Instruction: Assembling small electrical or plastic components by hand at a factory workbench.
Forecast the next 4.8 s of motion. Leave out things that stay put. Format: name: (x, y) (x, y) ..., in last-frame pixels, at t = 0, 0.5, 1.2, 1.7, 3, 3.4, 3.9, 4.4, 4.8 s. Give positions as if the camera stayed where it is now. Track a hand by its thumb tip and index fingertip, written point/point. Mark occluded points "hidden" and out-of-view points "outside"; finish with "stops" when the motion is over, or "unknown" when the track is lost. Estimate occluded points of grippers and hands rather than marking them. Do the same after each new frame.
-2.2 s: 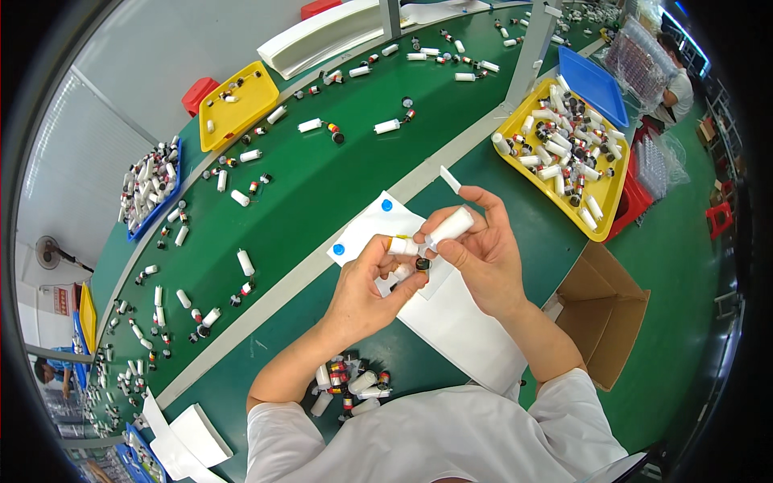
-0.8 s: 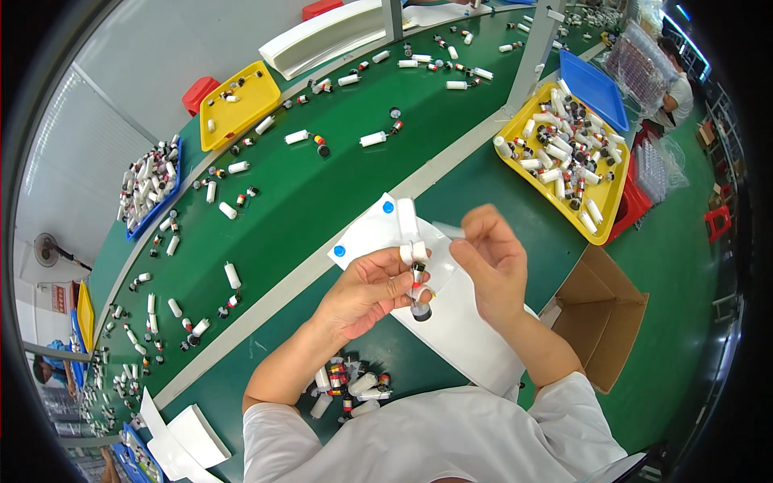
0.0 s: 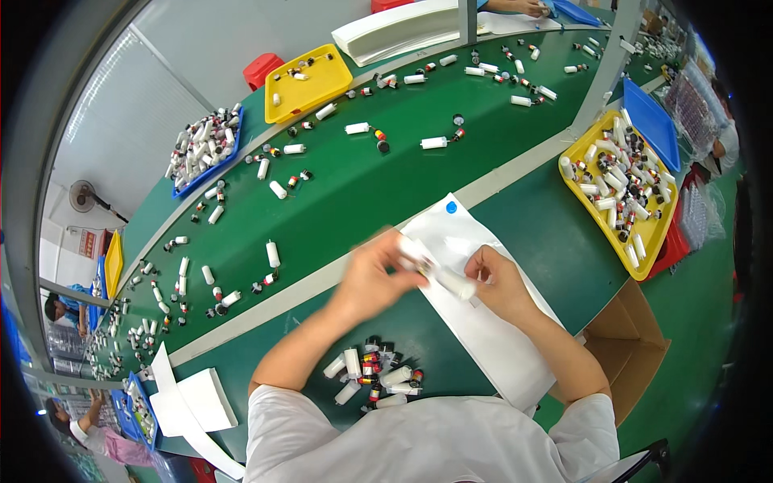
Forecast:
white cylinder wired assembly: (432, 268) (376, 331) stops
white cylinder wired assembly: (287, 186) (289, 180) (408, 206) (472, 290) (501, 277) (483, 291) (495, 250) (511, 261) (540, 304)
white adhesive strip: hidden hidden hidden hidden (542, 233) (500, 237) (523, 262) (548, 280) (577, 325)
left hand: (421, 280)/(415, 257) (297, 185)/(291, 180) (445, 219)/(444, 202) (488, 297)/(493, 289) (535, 297)/(536, 273) (506, 287)/(514, 285) (519, 267)/(522, 246) (541, 294)/(542, 261) (571, 336)/(573, 318)
right hand: (457, 284)/(470, 276) (441, 242)/(436, 235) (488, 235)/(487, 233) (488, 246)/(495, 242) (562, 289)/(562, 251) (530, 294)/(522, 264) (548, 260)/(540, 266) (551, 276)/(566, 284) (570, 322)/(579, 324)

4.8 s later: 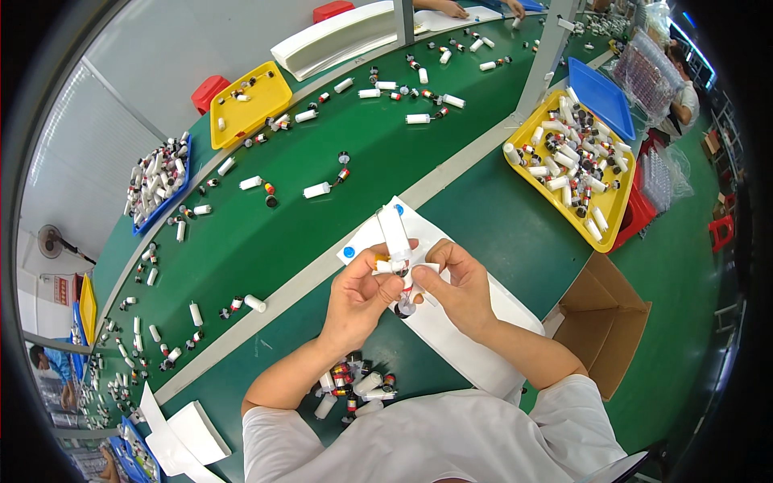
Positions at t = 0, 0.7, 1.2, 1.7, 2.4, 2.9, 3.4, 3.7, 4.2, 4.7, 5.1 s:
white cylinder wired assembly: (399, 257) (402, 235) (372, 240) (295, 226) stops
white cylinder wired assembly: (261, 186) (261, 186) (261, 186) (255, 169) (462, 224) (522, 169) (514, 162) (518, 159) (482, 204) (257, 216) (257, 216)
white cylinder wired assembly: (329, 184) (329, 184) (329, 184) (329, 184) (329, 184) (329, 184) (329, 184) (329, 184) (329, 184) (329, 184) (341, 161)
white adhesive strip: hidden hidden hidden (448, 182) (488, 154) (523, 136) (515, 194) (481, 211) hidden hidden hidden
left hand: (404, 282)/(406, 258) (404, 247)/(407, 241) (383, 247)/(383, 234) (264, 169)/(251, 167) (467, 250)/(470, 228) (488, 204)/(486, 191) (476, 205)/(485, 196) (474, 221)/(481, 198) (442, 239)/(446, 222) (305, 186)/(294, 173) (345, 172)/(337, 165)
right hand: (416, 268)/(436, 273) (444, 235)/(457, 219) (425, 257)/(445, 213) (442, 225)/(454, 192) (482, 209)/(490, 165) (500, 197)/(525, 150) (520, 198)/(524, 198) (492, 208)/(487, 215) (462, 238)/(462, 224) (445, 230)/(443, 226) (454, 223)/(458, 216)

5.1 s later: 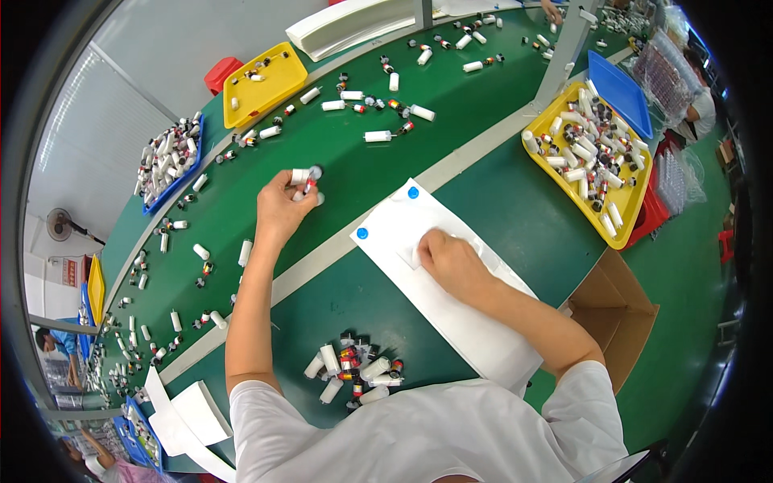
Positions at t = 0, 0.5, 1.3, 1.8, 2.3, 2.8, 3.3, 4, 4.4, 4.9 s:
white cylinder wired assembly: (304, 184) (448, 238) (471, 247) (421, 254) (454, 248) (268, 198) (237, 241) stops
white cylinder wired assembly: (389, 134) (389, 134) (389, 134) (389, 134) (389, 134) (389, 134) (354, 161) (444, 235) (457, 243) (452, 252)
white adhesive strip: hidden (477, 171) (459, 170) (442, 265) hidden hidden hidden hidden hidden hidden
white adhesive strip: hidden hidden hidden hidden hidden hidden hidden (445, 185) (475, 174) (475, 161)
left hand: (310, 194)/(302, 187) (436, 270)/(431, 219) (440, 251)/(455, 243) (424, 280)/(432, 251) (430, 265)/(434, 253) (277, 215)/(269, 194) (348, 174)/(345, 156) (435, 256)/(430, 212) (442, 263)/(433, 241) (439, 258)/(446, 250)
right hand: (425, 254)/(429, 246) (473, 239)/(477, 193) (477, 267)/(475, 183) (452, 271)/(455, 272) (437, 270)/(449, 261) (427, 277)/(421, 263) (436, 284)/(430, 275) (440, 261)/(462, 201) (460, 251)/(479, 190) (463, 256)/(477, 179)

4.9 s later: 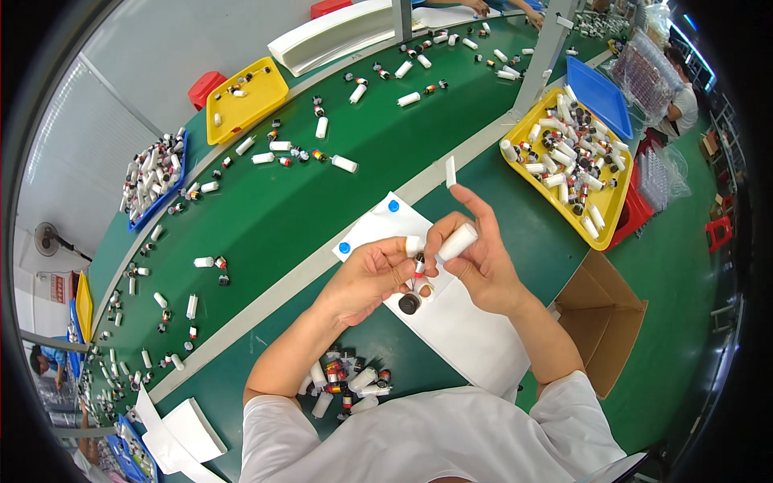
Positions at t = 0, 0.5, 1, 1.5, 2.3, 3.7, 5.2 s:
white cylinder wired assembly: (426, 262) (415, 245) (387, 251) (222, 316) stops
white cylinder wired assembly: (290, 147) (290, 147) (290, 147) (274, 155) (405, 224) (452, 240) (262, 243)
white cylinder wired assembly: (274, 158) (274, 158) (274, 158) (274, 158) (274, 158) (274, 158) (220, 198)
white adhesive strip: (451, 171) (432, 265) hidden hidden hidden hidden hidden
left hand: (419, 268)/(426, 260) (428, 275)/(427, 248) (389, 248)/(381, 237) (278, 186)/(278, 164) (391, 232)/(382, 218) (435, 280)/(442, 255) (236, 201)/(237, 178)
right hand: (441, 265)/(453, 189) (443, 268)/(446, 271) (418, 274)/(421, 258) (425, 306)/(420, 297) (440, 273)/(446, 244) (463, 275)/(472, 263) (373, 251)/(367, 247)

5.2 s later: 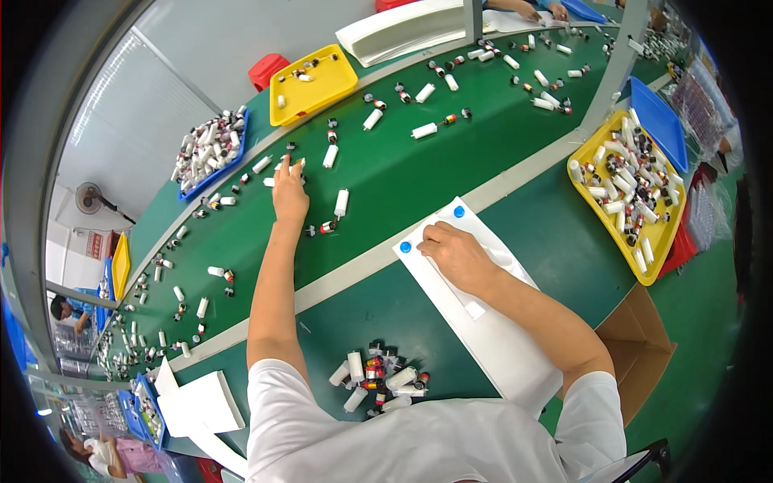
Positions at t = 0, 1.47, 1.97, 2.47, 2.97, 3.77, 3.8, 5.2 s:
white cylinder wired assembly: (280, 182) (508, 272) (493, 280) (479, 264) (463, 289) (286, 257) stops
white cylinder wired assembly: (437, 126) (437, 126) (437, 126) (437, 126) (437, 126) (396, 158) (393, 159) (485, 270)
white adhesive strip: hidden (535, 194) (526, 212) (488, 276) hidden hidden hidden hidden
left hand: (294, 187)/(297, 164) (470, 278)/(474, 264) (469, 281)/(476, 268) (475, 295)/(485, 271) (463, 293)/(470, 282) (379, 172)/(379, 149) (375, 173)/(374, 151) (468, 278)/(463, 263)
right hand: (432, 255)/(426, 250) (504, 261)/(528, 206) (492, 287)/(518, 228) (499, 285)/(503, 287) (469, 297)/(472, 297) (441, 279)/(440, 274) (442, 280)/(440, 274) (498, 289)/(525, 227)

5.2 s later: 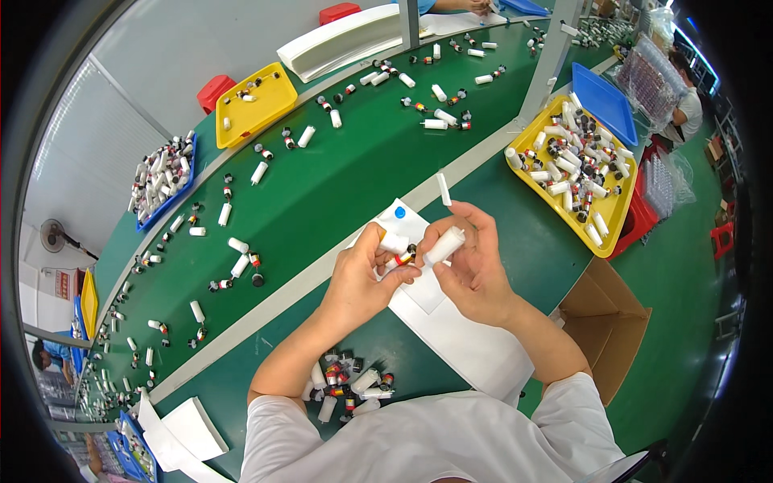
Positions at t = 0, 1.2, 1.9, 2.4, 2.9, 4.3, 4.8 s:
white cylinder wired assembly: (417, 251) (382, 263) (272, 272) stops
white cylinder wired assembly: hidden hidden (352, 353) (402, 269) (440, 260) (449, 268) (282, 205)
white adhesive strip: hidden hidden hidden (418, 221) (464, 195) hidden hidden
left hand: (409, 265)/(400, 251) (371, 267)/(367, 254) (347, 367)/(351, 350) (421, 294)/(402, 263) (436, 281)/(435, 262) (436, 279)/(433, 269) (356, 257)/(344, 222)
right hand: (437, 270)/(454, 201) (399, 274)/(399, 266) (415, 289)/(411, 284) (425, 316)/(423, 236) (457, 276)/(464, 215) (438, 273)/(437, 271) (417, 256)/(409, 245)

